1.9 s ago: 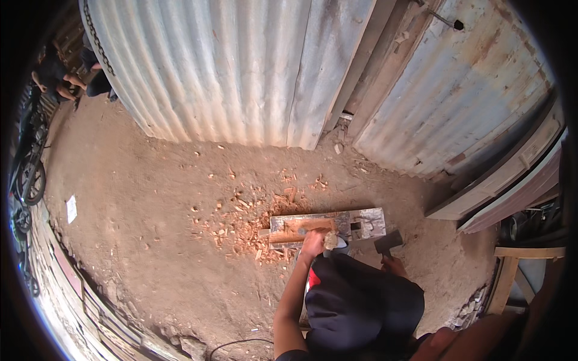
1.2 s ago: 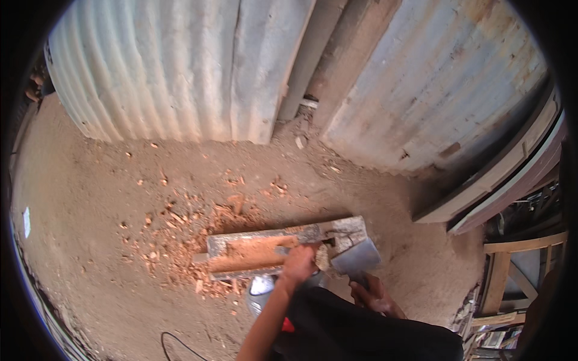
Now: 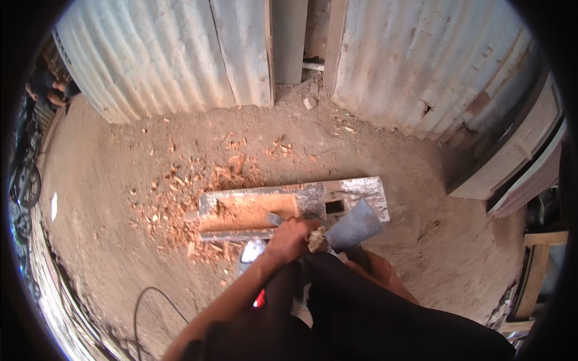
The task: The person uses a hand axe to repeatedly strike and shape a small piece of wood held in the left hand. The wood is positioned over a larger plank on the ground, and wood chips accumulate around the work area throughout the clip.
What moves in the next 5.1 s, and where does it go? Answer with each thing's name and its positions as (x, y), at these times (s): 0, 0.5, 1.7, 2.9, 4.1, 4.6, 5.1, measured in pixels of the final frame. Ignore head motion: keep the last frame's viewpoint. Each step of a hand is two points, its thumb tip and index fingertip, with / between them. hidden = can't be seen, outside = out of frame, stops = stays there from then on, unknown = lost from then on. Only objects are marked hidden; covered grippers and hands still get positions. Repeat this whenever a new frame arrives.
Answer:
hand axe with dark handle: (351, 230) (347, 222) (345, 213) (336, 207) (328, 210) (347, 210) (346, 206)
chisel with frayed wooden handle: (303, 234) (281, 219) (300, 217) (281, 217) (280, 217) (297, 217) (298, 213)
left hand: (314, 242)/(322, 223) (294, 226)/(291, 208) (303, 224)/(310, 211) (288, 222)/(286, 214) (283, 224)/(291, 205) (303, 225)/(308, 211) (300, 224)/(304, 206)
right hand: (350, 264)/(348, 257) (345, 257)/(344, 244) (341, 249)/(341, 256) (329, 241)/(332, 244) (327, 247)/(329, 245) (342, 247)/(343, 249) (344, 244)/(348, 245)

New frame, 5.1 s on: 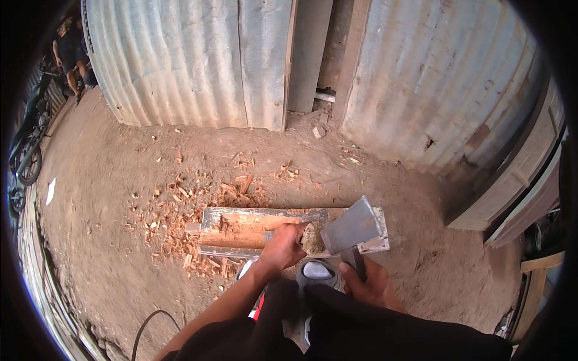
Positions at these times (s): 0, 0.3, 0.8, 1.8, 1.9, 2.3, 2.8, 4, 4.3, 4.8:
hand axe with dark handle: (349, 231) (340, 231) (346, 233) (357, 231) (366, 229) (363, 223) (362, 220) (366, 233) (367, 231) (357, 235)
chisel with frayed wooden handle: (299, 238) (302, 241) (301, 240) (308, 241) (317, 239) (320, 232) (321, 229) (318, 232) (319, 233) (304, 240)
left hand: (300, 249)/(306, 232) (308, 252)/(317, 233) (307, 250)/(312, 235) (315, 250)/(321, 232) (319, 248)/(325, 229) (322, 239)/(325, 227) (323, 239)/(321, 229) (319, 239)/(319, 231) (323, 240)/(320, 234) (309, 246)/(309, 235)
right hand: (346, 267)/(348, 269) (337, 267)/(346, 263) (339, 268)/(349, 265) (351, 266)/(356, 272) (356, 263)/(360, 274) (357, 255)/(360, 265) (353, 250)/(358, 258) (357, 263)/(359, 271) (358, 262)/(360, 269) (349, 267)/(351, 279)

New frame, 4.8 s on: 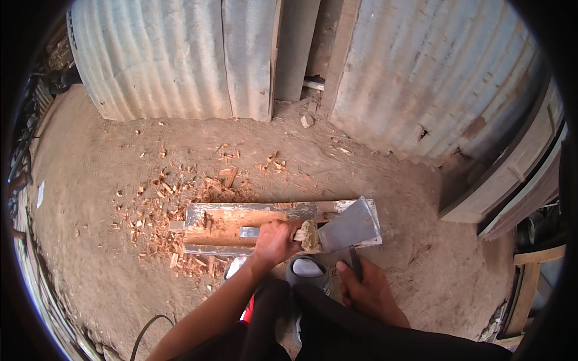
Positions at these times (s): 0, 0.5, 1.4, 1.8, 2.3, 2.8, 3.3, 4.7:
hand axe with dark handle: (347, 231) (362, 220) (355, 214) (359, 215) (374, 199) (357, 218) (362, 198) (372, 200)
chisel with frayed wooden handle: (292, 235) (310, 231) (308, 220) (309, 224) (313, 224) (317, 232) (309, 227) (311, 226)
left hand: (296, 241)/(297, 230) (319, 240)/(319, 225) (315, 225)/(316, 216) (315, 228)/(313, 219) (320, 229)/(320, 214) (322, 238)/(323, 225) (314, 235)/(319, 220) (315, 231)/(319, 217)
right hand: (340, 265)/(342, 278) (354, 259)/(356, 269) (348, 247)/(352, 257) (357, 248)/(361, 259) (352, 241)/(356, 253) (351, 254)/(357, 264) (349, 236)/(354, 255) (354, 238)/(355, 248)

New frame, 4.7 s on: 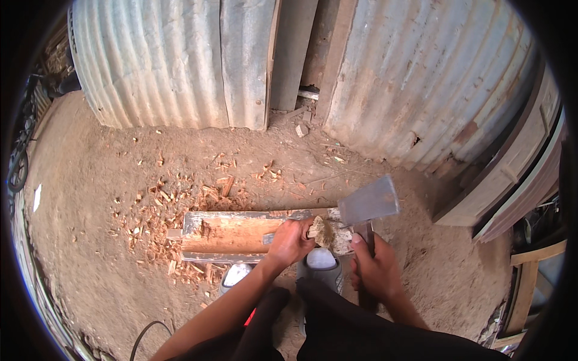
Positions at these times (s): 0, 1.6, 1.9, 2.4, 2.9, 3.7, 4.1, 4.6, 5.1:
hand axe with dark handle: (366, 207) (360, 224) (351, 225) (361, 218) (348, 226) (353, 224) (345, 221) (368, 217) (334, 235)
chisel with frayed wooden handle: (307, 233) (308, 237) (305, 236) (304, 237) (303, 240) (303, 237) (300, 233) (307, 235) (282, 239)
left hand: (312, 237)/(315, 223) (312, 245)/(315, 227) (309, 242)/(314, 225) (305, 244)/(311, 223) (305, 246)/(311, 228) (306, 243)/(308, 225) (308, 240)/(306, 226) (311, 242)/(313, 225) (291, 244)/(291, 232)
right hand: (349, 243)/(350, 252) (355, 252)/(355, 264) (347, 253)/(352, 262) (347, 252)/(349, 264) (342, 258)/(343, 270) (346, 254)/(347, 265) (344, 251)/(344, 261) (351, 245)/(351, 257) (333, 262)/(337, 272)

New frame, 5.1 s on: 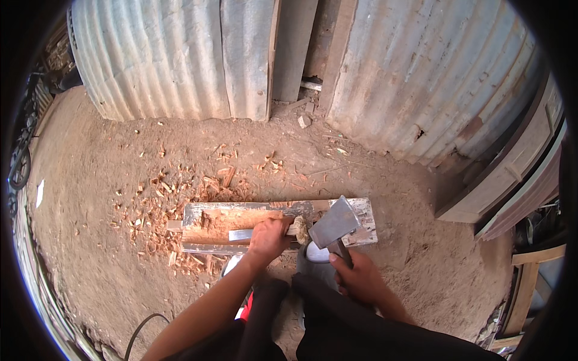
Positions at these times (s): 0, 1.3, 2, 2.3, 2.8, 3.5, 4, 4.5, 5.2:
hand axe with dark handle: (334, 227) (347, 220) (352, 220) (354, 223) (358, 224) (362, 207) (360, 215) (352, 213) (368, 213)
chisel with frayed wooden handle: (283, 231) (300, 236) (302, 232) (303, 229) (306, 229) (306, 226) stops
left hand: (292, 236)/(292, 224) (302, 242)/(313, 224) (309, 238)/(312, 222) (310, 237)/(313, 219) (310, 235)/(314, 216) (312, 231)/(314, 215) (313, 232)/(313, 215) (311, 229)/(311, 209) (311, 228)/(308, 215)
right hand: (333, 255)/(336, 265) (343, 249)/(344, 261) (345, 252)/(345, 265) (345, 255)/(345, 267) (353, 253)/(350, 266) (351, 244)/(352, 254) stops

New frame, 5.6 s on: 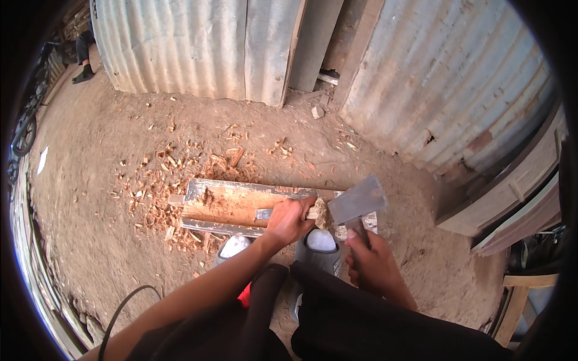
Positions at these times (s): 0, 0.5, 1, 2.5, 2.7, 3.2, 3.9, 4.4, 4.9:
hand axe with dark handle: (356, 205) (344, 209) (357, 204) (389, 189) (372, 197) (362, 198) (369, 202) (361, 203) (376, 208)
chisel with frayed wooden handle: (303, 213) (300, 216) (301, 218) (315, 209) (314, 212) (314, 208) (318, 213) (313, 210) (314, 210)
left hand: (312, 218)/(308, 206) (306, 221)/(305, 209) (307, 223)/(309, 211) (319, 214)/(320, 199) (318, 216)/(317, 201) (320, 213)/(317, 202) (324, 220)/(320, 206) stops
right hand: (350, 233)/(348, 245) (342, 238)/(343, 250) (350, 235)/(349, 248) (363, 222)/(360, 236) (368, 228)/(367, 242) (356, 226)/(355, 240) (364, 228)/(361, 242) (356, 231)/(356, 243) (357, 237)/(357, 250)

